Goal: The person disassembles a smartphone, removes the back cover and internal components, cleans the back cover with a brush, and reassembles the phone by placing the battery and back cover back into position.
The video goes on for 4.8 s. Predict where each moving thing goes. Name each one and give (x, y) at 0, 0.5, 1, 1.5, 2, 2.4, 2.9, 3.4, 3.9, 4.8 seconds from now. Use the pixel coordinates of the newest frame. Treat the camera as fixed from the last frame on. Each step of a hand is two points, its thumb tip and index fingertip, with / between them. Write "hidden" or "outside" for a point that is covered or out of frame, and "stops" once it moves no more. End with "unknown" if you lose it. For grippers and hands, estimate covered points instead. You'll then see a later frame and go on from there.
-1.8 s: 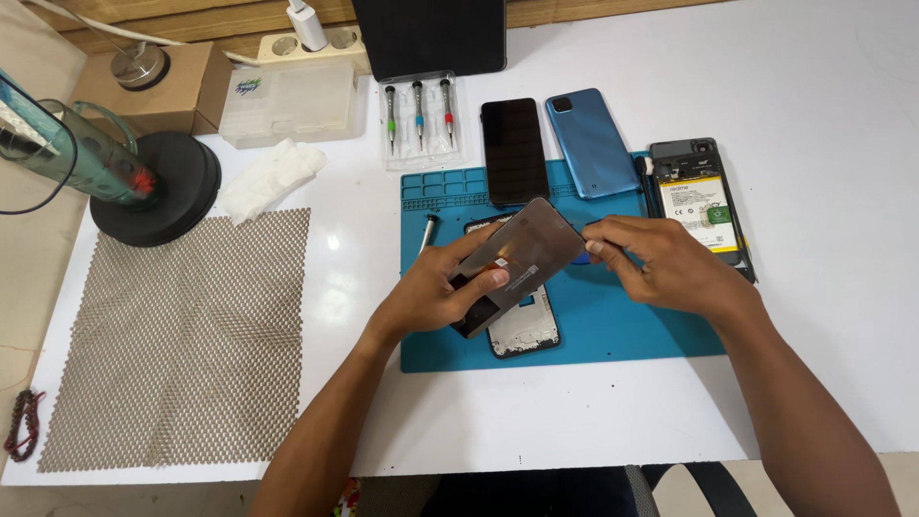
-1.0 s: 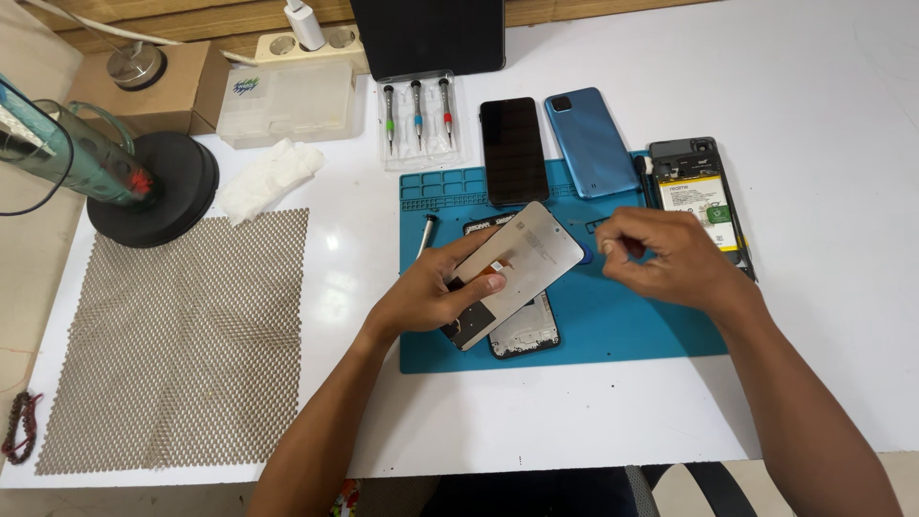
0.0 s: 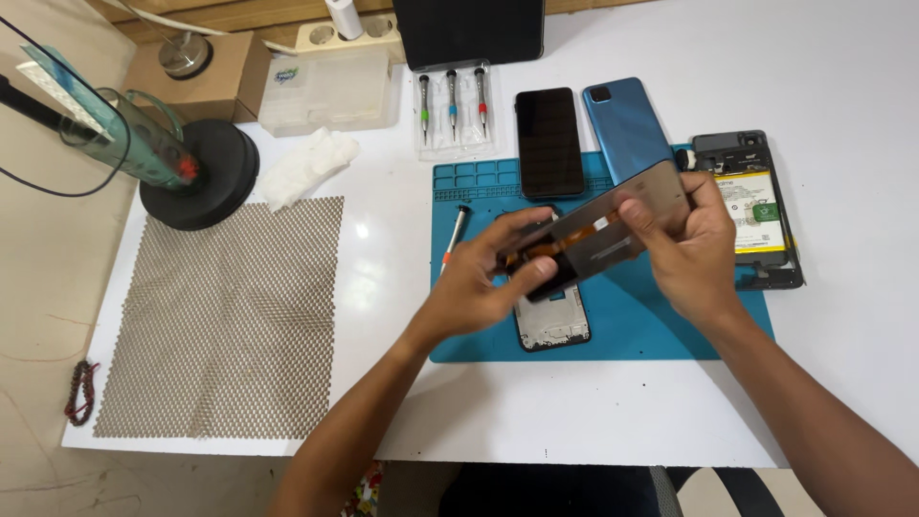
left hand: (550, 268)/(552, 215) (512, 190)/(528, 202) (503, 216)/(531, 207) (509, 227)/(532, 223) (506, 234)/(531, 216) (510, 233)/(532, 218) (501, 223)/(521, 241) (499, 230)/(517, 240) (498, 228)/(517, 236) (517, 249)/(531, 222)
right hand: (629, 205)/(646, 191) (625, 203)/(636, 198) (615, 216)/(641, 188) (635, 198)/(650, 174) (635, 187)/(651, 152) (632, 203)/(660, 162) (626, 208)/(654, 167) stops

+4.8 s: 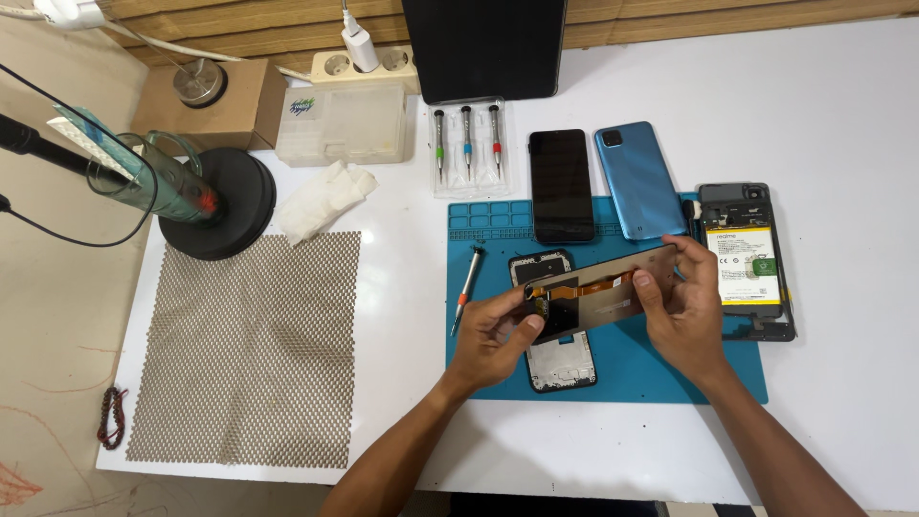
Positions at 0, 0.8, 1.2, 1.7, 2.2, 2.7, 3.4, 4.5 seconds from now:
phone display panel with orange flex cable: (603, 293) (619, 290) (629, 290) stops
left hand: (539, 320)/(552, 294) (535, 311)/(556, 300) (542, 310)/(548, 322) (538, 309)/(550, 318) (539, 303)/(549, 315) (542, 309)/(549, 318) (539, 308)/(543, 320) (539, 312)/(553, 305)
right hand: (638, 276)/(666, 237) (611, 308)/(687, 232) (607, 307)/(685, 244) (609, 308)/(693, 242) (605, 309)/(687, 250) (609, 307)/(692, 252) (608, 304)/(693, 258) (609, 309)/(697, 259)

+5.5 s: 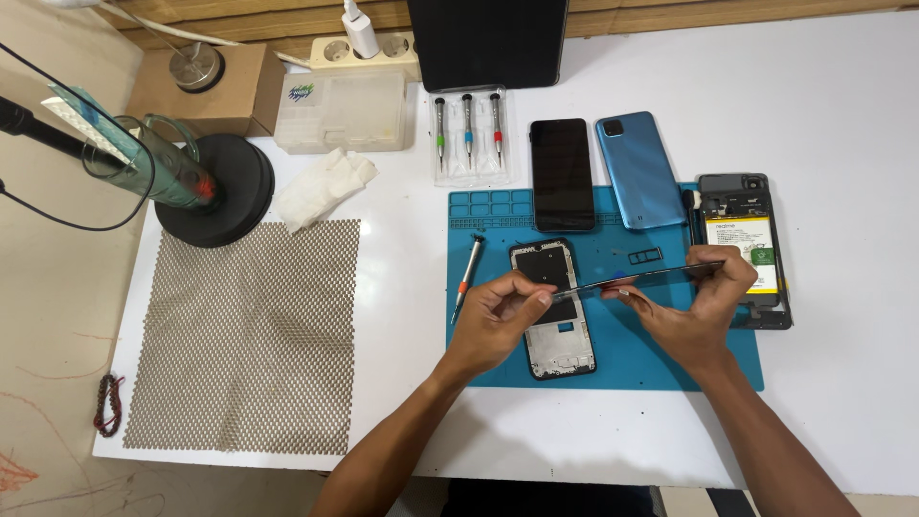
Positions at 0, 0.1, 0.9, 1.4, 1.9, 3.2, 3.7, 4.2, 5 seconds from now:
phone display panel with orange flex cable: (636, 279) (635, 279) (639, 279) (639, 280) (636, 287) (586, 291) (552, 294) (547, 292) (544, 305)
left hand: (546, 300)/(550, 304) (547, 300)/(549, 305) (549, 300)/(547, 307) (543, 302)/(555, 295) (562, 317)/(553, 307) (545, 308)/(547, 294) (552, 309)/(553, 296) (547, 304)/(546, 288) (537, 299)/(537, 305)
right hand: (609, 298)/(696, 255) (608, 297)/(695, 256) (608, 301)/(690, 259) (612, 302)/(702, 260) (610, 303)/(697, 268) (658, 293)/(672, 230) (556, 307)/(549, 292) (553, 277)/(553, 273) (572, 247)/(559, 269)

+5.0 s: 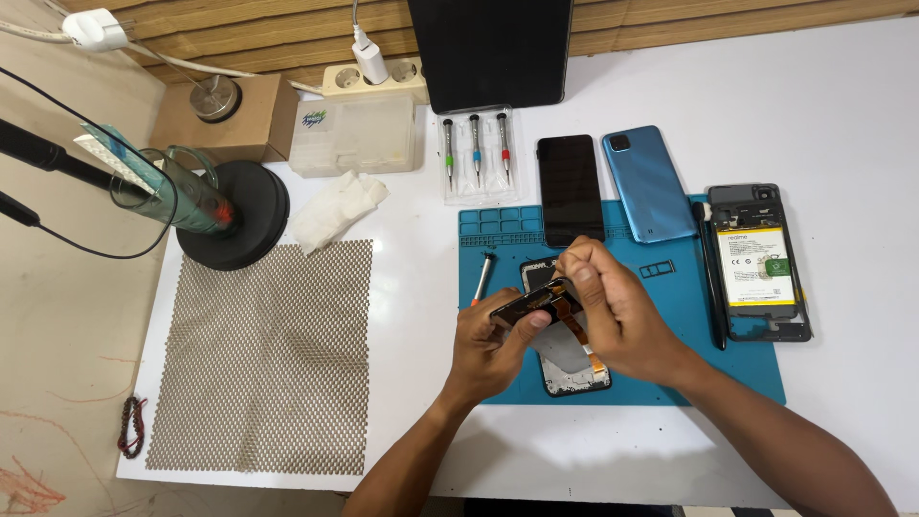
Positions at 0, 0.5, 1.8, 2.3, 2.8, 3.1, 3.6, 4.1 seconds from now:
phone display panel with orange flex cable: (553, 325) (576, 326) (514, 276) (477, 277) (482, 277) (508, 287) (517, 293) (527, 289)
phone midframe with circuit board: (570, 366) (570, 366) (570, 366) (574, 338) (598, 323) (611, 307) (635, 291) (622, 306)
left hand: (545, 318)/(545, 324) (535, 315)/(537, 329) (526, 324)/(540, 275) (448, 272)/(506, 245) (459, 278)/(516, 246) (498, 307)/(530, 257) (516, 294)/(536, 263) (573, 312)/(570, 290)
right hand: (578, 267)/(567, 289) (610, 240)/(617, 258) (597, 263)/(577, 243) (546, 350)/(593, 275) (604, 280)/(578, 290) (633, 269)/(598, 273) (638, 259)/(615, 254) (650, 255)/(654, 245)

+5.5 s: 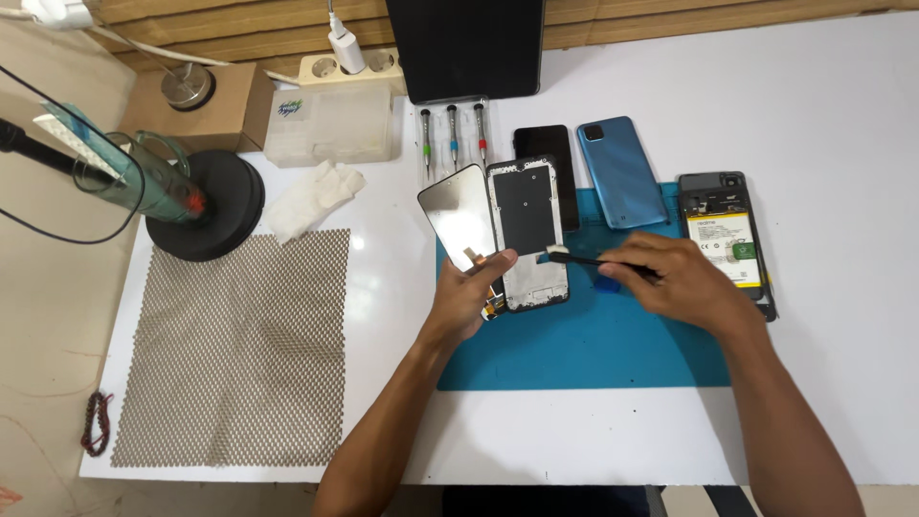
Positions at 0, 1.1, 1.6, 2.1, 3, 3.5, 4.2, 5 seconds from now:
phone display panel with orange flex cable: (467, 233) (484, 245) (463, 231) (454, 232) (474, 241) (491, 250) (533, 249) (550, 250)
phone midframe with circuit board: (528, 234) (546, 257) (528, 234) (518, 231) (543, 243) (566, 270) (586, 245) (583, 244)
black brush with white bristles: (610, 264) (588, 268) (595, 276) (568, 316) (663, 240) (686, 271) stops
left hand: (512, 255)/(514, 245) (526, 276)/(529, 261) (513, 258)/(513, 253) (509, 253)/(507, 243) (526, 264)/(524, 254) (528, 274)/(538, 252) (547, 306)/(511, 224) (558, 310)/(510, 228)
right hand: (607, 270)/(603, 257) (593, 263)/(596, 263) (595, 269)/(597, 269) (568, 306)/(576, 311) (668, 227)/(677, 221) (585, 255)/(575, 235) (625, 225)/(588, 213) (602, 245)/(567, 249)

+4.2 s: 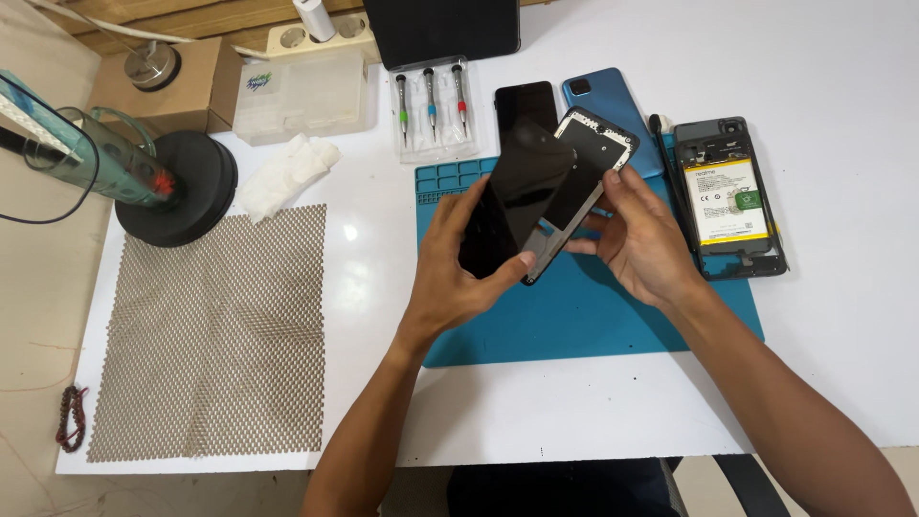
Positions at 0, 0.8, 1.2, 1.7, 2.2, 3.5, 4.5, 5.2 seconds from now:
phone display panel with orange flex cable: (514, 201) (534, 203) (531, 201) (537, 207) (547, 225) (556, 237) hidden hidden
phone midframe with circuit board: (572, 191) (568, 190) (540, 209) (540, 210) (547, 225) (556, 217) (580, 178) (551, 218)
left hand: (533, 262)/(489, 177) (546, 268)/(489, 182) (549, 267)/(487, 177) (536, 242)/(496, 177) (522, 243)/(525, 206) (534, 248)/(533, 218) (520, 253)/(533, 243) (525, 238)/(521, 223)
right hand: (614, 169)/(574, 161) (590, 192)/(552, 200) (583, 204)/(547, 215) (572, 211)/(552, 202) (609, 180)/(588, 172) (593, 190)/(595, 194) (640, 171)/(614, 143) (567, 222)/(567, 199)

